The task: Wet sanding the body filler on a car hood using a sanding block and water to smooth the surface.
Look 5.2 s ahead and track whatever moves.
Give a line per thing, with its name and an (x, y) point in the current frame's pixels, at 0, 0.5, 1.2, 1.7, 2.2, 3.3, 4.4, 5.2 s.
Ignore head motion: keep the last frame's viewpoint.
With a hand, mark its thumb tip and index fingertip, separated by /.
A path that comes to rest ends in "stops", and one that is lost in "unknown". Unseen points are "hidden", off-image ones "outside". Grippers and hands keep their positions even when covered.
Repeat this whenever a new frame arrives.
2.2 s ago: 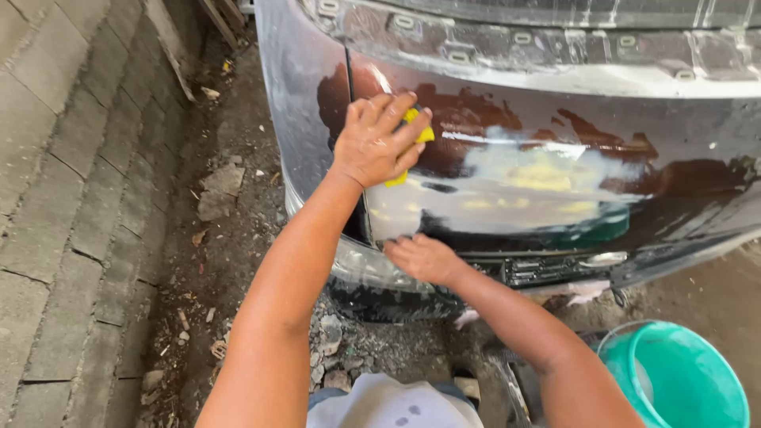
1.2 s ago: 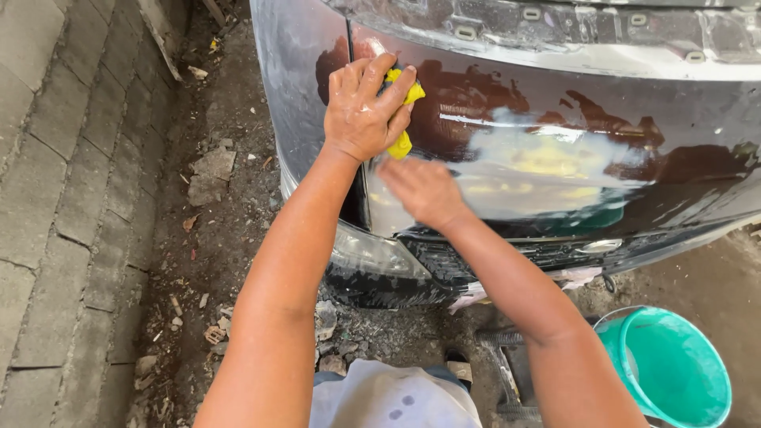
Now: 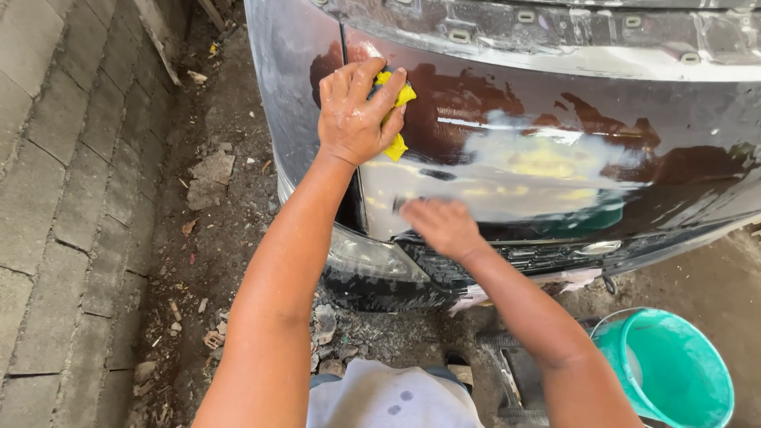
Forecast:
sanding block wrapped in grey sandpaper: (403, 206) (414, 186) (383, 210) (387, 177) (371, 168) (373, 199) (371, 228) (371, 217)
right hand: (421, 229)/(399, 219) (427, 208)/(414, 193) (402, 234)/(383, 219) (399, 206)/(382, 189) (389, 187)/(374, 169) (393, 216)/(371, 198) (389, 243)/(374, 232) (391, 227)/(371, 209)

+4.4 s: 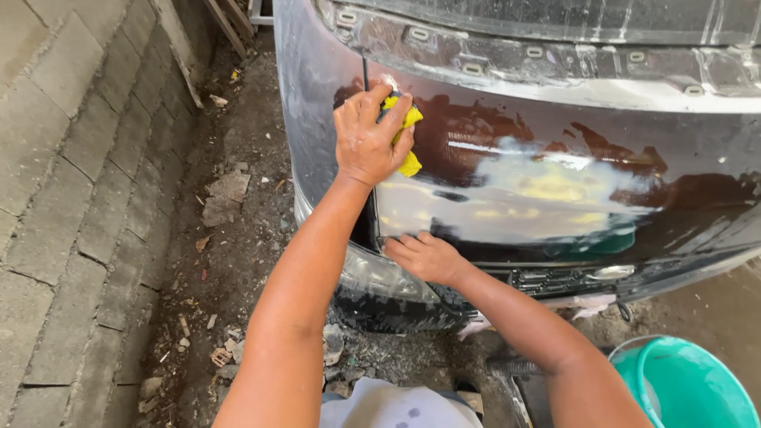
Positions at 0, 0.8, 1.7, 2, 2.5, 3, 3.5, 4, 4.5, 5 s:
sanding block wrapped in grey sandpaper: (385, 244) (385, 234) (403, 244) (432, 209) (395, 241) (388, 255) (388, 248) (388, 208) (374, 207) (394, 208)
right hand: (402, 259)/(387, 248) (404, 244)/(385, 226) (429, 251)/(409, 238) (433, 223)/(421, 208) (420, 246)/(400, 235) (402, 268)/(386, 258) (405, 262)/(386, 253) (401, 235)/(383, 217) (391, 217)/(380, 200) (410, 231)/(390, 214)

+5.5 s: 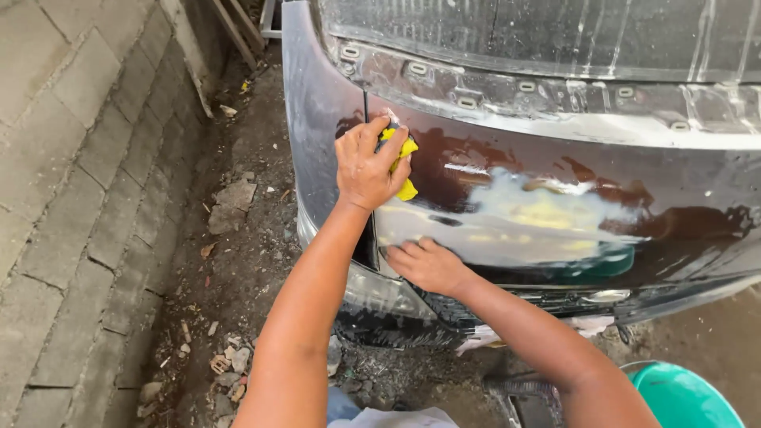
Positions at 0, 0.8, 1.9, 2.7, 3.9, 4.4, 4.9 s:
yellow cloth: (404, 163) (404, 157) (402, 160) (404, 160) (417, 185) (408, 230) (406, 272)
sanding block wrapped in grey sandpaper: (386, 251) (395, 225) (383, 246) (411, 223) (429, 232) (469, 245) (473, 281)
left hand: (406, 156)/(405, 130) (405, 152)/(404, 126) (404, 153)/(403, 126) (405, 155)/(403, 129) (411, 187)/(419, 162) (406, 221)/(425, 207) (395, 275)/(411, 265)
right hand: (411, 264)/(391, 247) (413, 254)/(394, 238) (402, 258)/(383, 243) (424, 237)/(413, 223) (438, 251)/(423, 235) (463, 250)/(471, 239) (473, 276)/(482, 267)

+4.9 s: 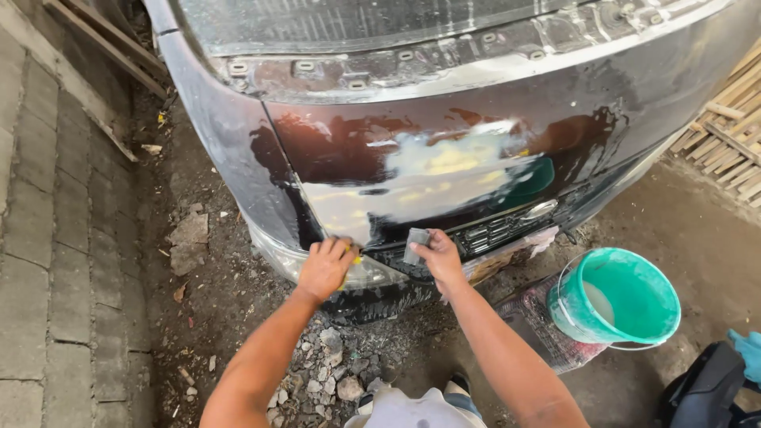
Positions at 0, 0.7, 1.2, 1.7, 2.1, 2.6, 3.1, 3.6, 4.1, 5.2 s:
yellow cloth: (353, 258) (527, 252) (662, 251) hidden hidden hidden hidden hidden hidden hidden
sanding block wrapped in grey sandpaper: (416, 246) (550, 259) (654, 274) (647, 270) (643, 267) (640, 263) (646, 262) (648, 263) (644, 271) (678, 270)
left hand: (344, 263)/(356, 250) (536, 244)/(526, 246) (673, 245)/(668, 241) (635, 270)/(631, 267) (632, 259)/(630, 262) (630, 260)/(629, 262) (636, 260)/(632, 264) (634, 261)/(634, 264) (636, 271)/(636, 271) (662, 275)/(660, 278)
right hand: (415, 242)/(420, 232) (553, 252)/(547, 249) (669, 273)/(663, 268) (663, 267)/(658, 262) (655, 265)/(648, 263) (651, 261)/(644, 261) (656, 259)/(657, 254) (657, 256)/(662, 249) (654, 277)/(655, 281) (683, 281)/(703, 269)

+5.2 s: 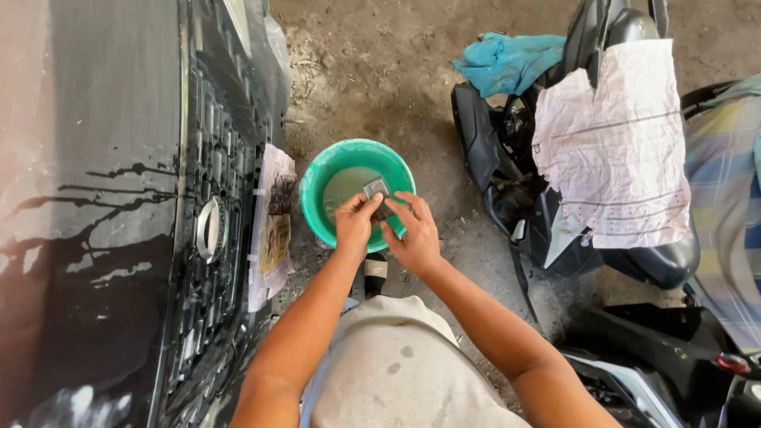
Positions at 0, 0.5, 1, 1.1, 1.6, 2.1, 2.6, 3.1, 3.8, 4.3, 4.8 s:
yellow cloth: hidden hidden hidden hidden hidden hidden hidden (384, 182) (374, 174) (364, 165) (229, 255)
sanding block wrapped in grey sandpaper: (378, 197) (387, 195) (397, 194) (398, 190) (407, 180) (402, 187) (410, 182) (390, 172) (383, 164) (392, 167) (327, 197)
left hand: (377, 196)/(378, 200) (386, 194)/(388, 198) (396, 197)/(399, 204) (396, 194)/(400, 197) (381, 186)/(399, 184) (388, 222)/(387, 206) (397, 215)/(396, 215) (370, 193)/(369, 184) (386, 203)/(383, 194) (385, 178)/(363, 160) (250, 242)/(227, 240)
right hand: (384, 226)/(386, 204) (392, 219)/(394, 195) (401, 212)/(401, 196) (404, 208)/(405, 192) (404, 188)/(403, 177) (403, 194)/(402, 190) (413, 187)/(413, 185) (394, 183)/(397, 170) (385, 177)/(386, 164) (392, 176)/(391, 167) (329, 199)/(330, 190)

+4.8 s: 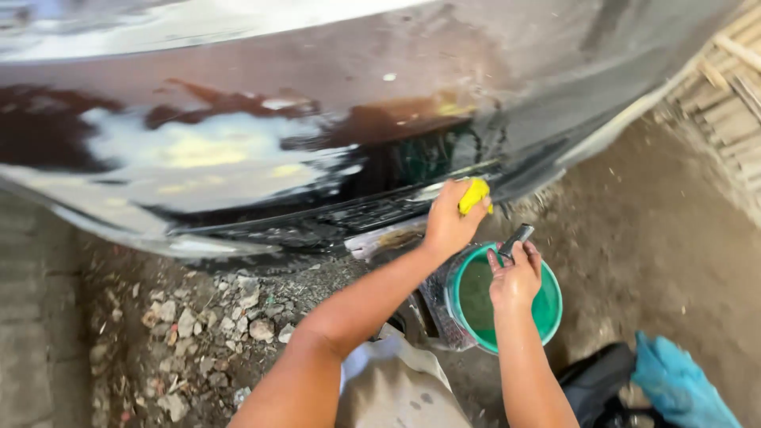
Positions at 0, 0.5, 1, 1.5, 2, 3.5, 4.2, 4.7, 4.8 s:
yellow cloth: (474, 195) (295, 137) outside (116, 133) outside outside outside outside outside
sanding block wrapped in grey sandpaper: (516, 241) (432, 214) (317, 208) (163, 200) (122, 186) (99, 223) (65, 208) (66, 226) (7, 203)
left hand: (487, 204)/(476, 189) (292, 151)/(287, 143) outside (146, 154)/(126, 147) outside outside outside stops
right hand: (517, 244)/(522, 241) (434, 220)/(439, 213) (314, 219)/(325, 201) (184, 215)/(162, 205) (156, 199)/(125, 188) (130, 236)/(97, 226) (100, 228)/(68, 216) (88, 239)/(67, 227) (38, 221)/(5, 208)

